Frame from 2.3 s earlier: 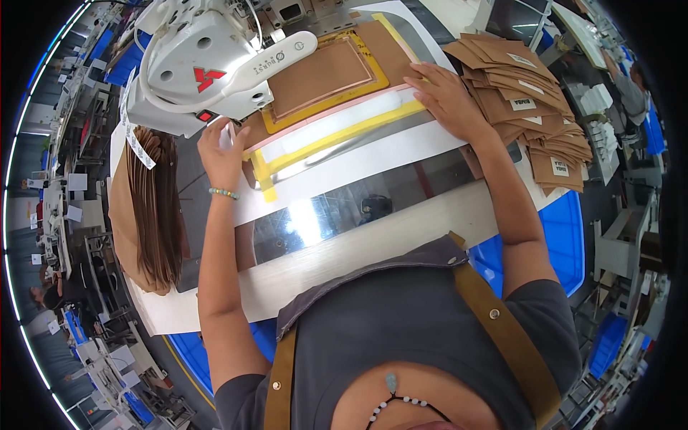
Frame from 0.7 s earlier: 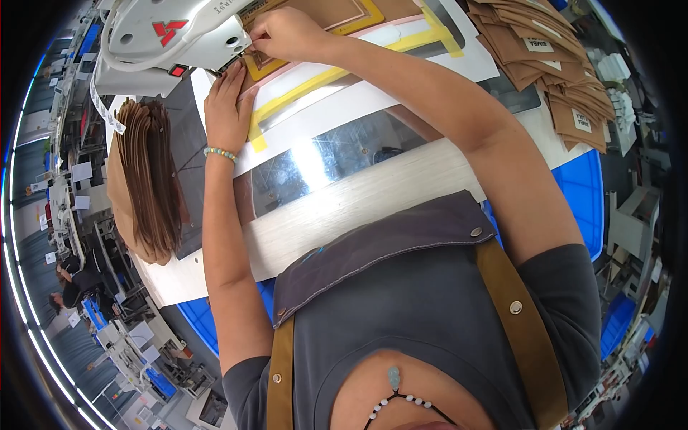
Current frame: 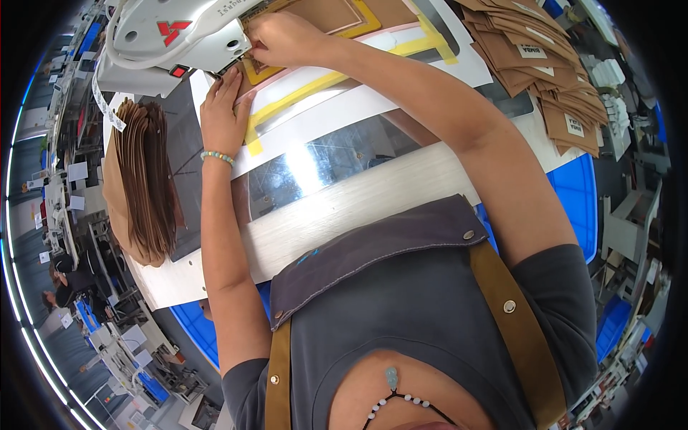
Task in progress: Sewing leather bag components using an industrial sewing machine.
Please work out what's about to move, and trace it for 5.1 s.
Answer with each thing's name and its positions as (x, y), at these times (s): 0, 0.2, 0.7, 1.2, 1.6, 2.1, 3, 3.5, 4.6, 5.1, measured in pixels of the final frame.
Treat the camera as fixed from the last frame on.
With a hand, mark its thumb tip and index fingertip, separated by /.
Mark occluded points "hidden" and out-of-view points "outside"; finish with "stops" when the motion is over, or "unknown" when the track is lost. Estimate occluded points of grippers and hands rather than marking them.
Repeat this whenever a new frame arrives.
left hand: (252, 93)/(240, 74) (252, 92)/(239, 74) (253, 95)/(235, 80) (252, 94)/(235, 81) (252, 92)/(236, 81) (225, 100)/(217, 89) (261, 89)/(247, 68) unknown
right hand: (256, 51)/(258, 48) (255, 47)/(254, 45) (257, 48)/(252, 48) (253, 52)/(255, 48) (268, 32)/(267, 27) unknown

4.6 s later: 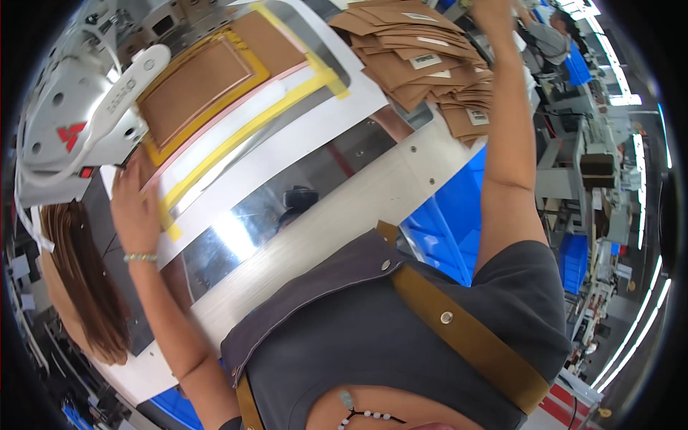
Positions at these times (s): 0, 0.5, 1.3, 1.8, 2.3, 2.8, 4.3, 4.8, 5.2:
brown pocket piece with white label: (406, 15) (417, 15) (198, 85) (193, 100) (193, 97) (189, 102) (214, 71) stops
left hand: (153, 174)/(138, 153) (144, 198)/(135, 180) (144, 160)/(142, 149) (154, 134)/(158, 111) (156, 125)/(160, 107) (155, 127)/(158, 109) (145, 138)/(144, 119) (142, 136)/(141, 117) (138, 145)/(137, 126)
right hand: outside (434, 6)/(425, 0) (199, 70)/(194, 70) (193, 86)/(183, 89) (194, 83)/(187, 86) (190, 90)/(184, 91) (186, 114)/(170, 133) (180, 118)/(169, 129) (184, 114)/(172, 127)

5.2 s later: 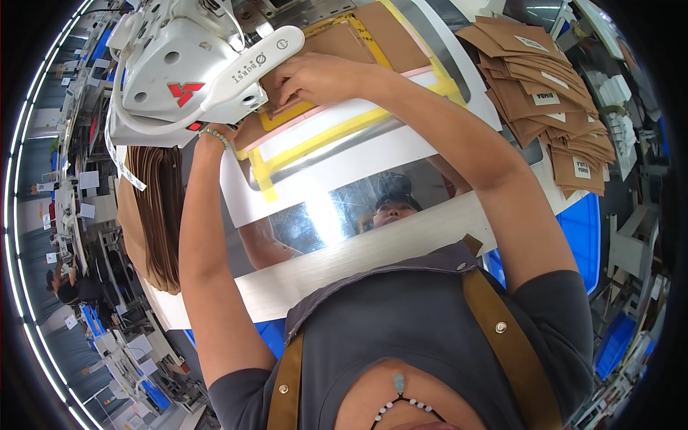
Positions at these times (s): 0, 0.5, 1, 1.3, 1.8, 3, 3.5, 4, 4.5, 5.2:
brown pocket piece with white label: (328, 52) (322, 94) (340, 114) (325, 118) stops
left hand: (243, 109)/(243, 91) (238, 118)/(239, 109) (234, 169)/(240, 156) (303, 193)/(324, 176) outside (329, 138)/(317, 110) (315, 140)/(301, 115) (305, 146)/(291, 124) (305, 145)/(298, 122) (275, 170)/(276, 143)
right hand: (298, 92)/(283, 102) (303, 93)/(281, 102) (313, 107)/(297, 119) (345, 103)/(336, 103) (446, 38)/(431, 12) (397, 86)/(371, 72) (381, 89)/(358, 78) (356, 99)/(331, 90) (328, 111)/(312, 103) (344, 120)/(327, 111)

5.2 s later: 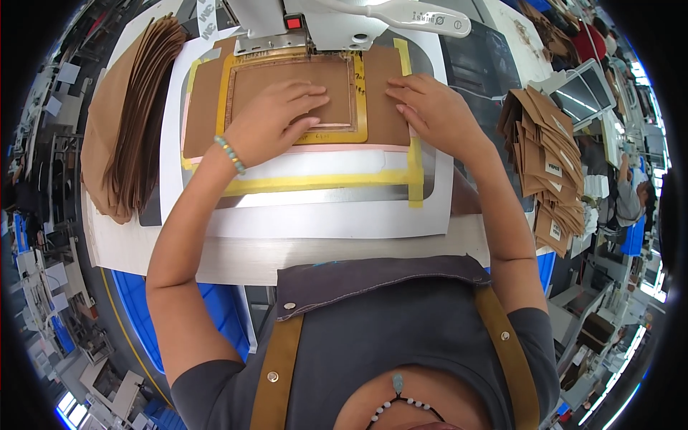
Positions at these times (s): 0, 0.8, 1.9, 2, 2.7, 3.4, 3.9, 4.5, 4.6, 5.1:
brown leather panel: (206, 107) (206, 107) (206, 107) (206, 107) (206, 107) (206, 107) (399, 64) (201, 105) (146, 166) (182, 308)
brown pocket piece with white label: (292, 91) (292, 91) (292, 91) (292, 91) (292, 91) (292, 91) (395, 52) (213, 82) (142, 155) (192, 305)
white backing strip: (306, 163) (306, 163) (306, 163) (306, 163) (306, 163) (336, 106) (376, 104) (399, 81) (402, 73) (400, 92)
left hand: (311, 122)/(323, 96) (316, 142)/(334, 118) (323, 86)/(334, 68) (324, 82)/(334, 66) (234, 71)/(240, 58) (246, 62)/(245, 46) (299, 56)/(292, 47) (137, 105)/(134, 90) (85, 195)/(77, 179) (181, 342)/(179, 343)
right hand: (403, 108)/(389, 93) (393, 101)/(376, 88) unknown

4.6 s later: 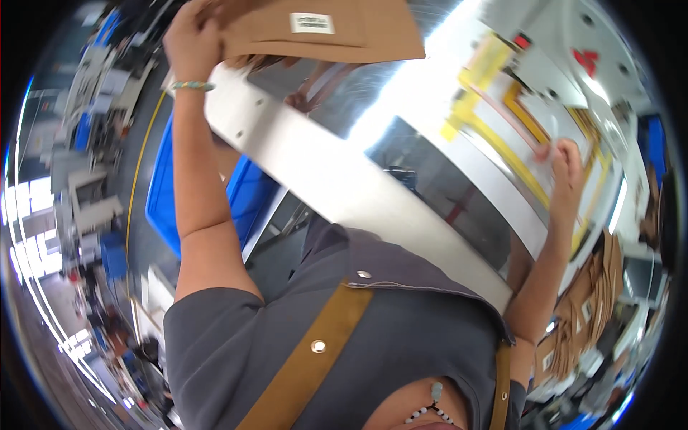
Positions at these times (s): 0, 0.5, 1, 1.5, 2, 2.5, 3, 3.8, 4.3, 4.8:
brown leather panel: (306, 30) (207, 179) (202, 183) hidden hidden hidden hidden hidden hidden hidden
brown pocket piece with white label: (310, 19) (217, 183) (210, 185) (217, 182) (232, 175) hidden hidden hidden hidden hidden
white backing strip: (554, 140) (542, 151) (537, 159) (570, 141) (534, 109) (525, 106) (552, 127) (547, 128) (547, 121) (529, 109)
left hand: (217, 15)/outside (183, 206)/(180, 205) (178, 209)/(178, 207) (213, 152)/(201, 140) (208, 57)/(213, 44) (478, 130)/(491, 95) (483, 130)/(489, 93) (480, 129)/(489, 94) (484, 128)/(493, 94) (489, 132)/(495, 99)
right hand: (553, 147)/(547, 145) (552, 138)/(546, 136) (547, 140)/(542, 138) (580, 153)/(579, 149) (541, 127)/(538, 124) (524, 107)/(521, 102) (569, 136)/(567, 132) (572, 171)/(567, 169) (576, 158)/(570, 156) (535, 118)/(524, 105)

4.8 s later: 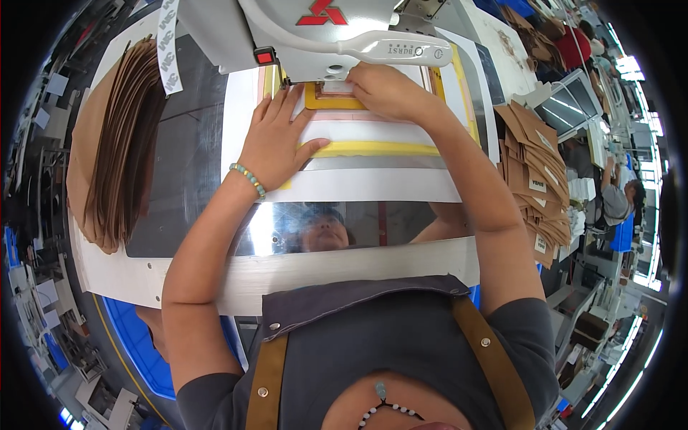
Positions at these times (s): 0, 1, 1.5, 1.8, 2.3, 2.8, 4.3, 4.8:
white backing strip: (344, 86) (373, 79) (373, 79) (373, 79) (373, 79) (373, 79) (373, 79) hidden
brown leather panel: (95, 150) (85, 142) (159, 127) (181, 120) (195, 113) (211, 115) (204, 121) (341, 95)
left hand: (324, 140)/(310, 105) (92, 114)/(92, 114) (185, 164)/(196, 147) (179, 172)/(182, 151) (151, 188)/(157, 158) (146, 190)/(145, 178) (136, 198)/(136, 186) (229, 131)/(239, 117)
right hand: (355, 88)/(338, 84) (419, 91)/(408, 83) (372, 128)/(357, 119) (287, 143)/(281, 133) (274, 125)/(269, 119) (298, 138)/(292, 132) (298, 140)/(292, 137) (445, 133)/(442, 129)

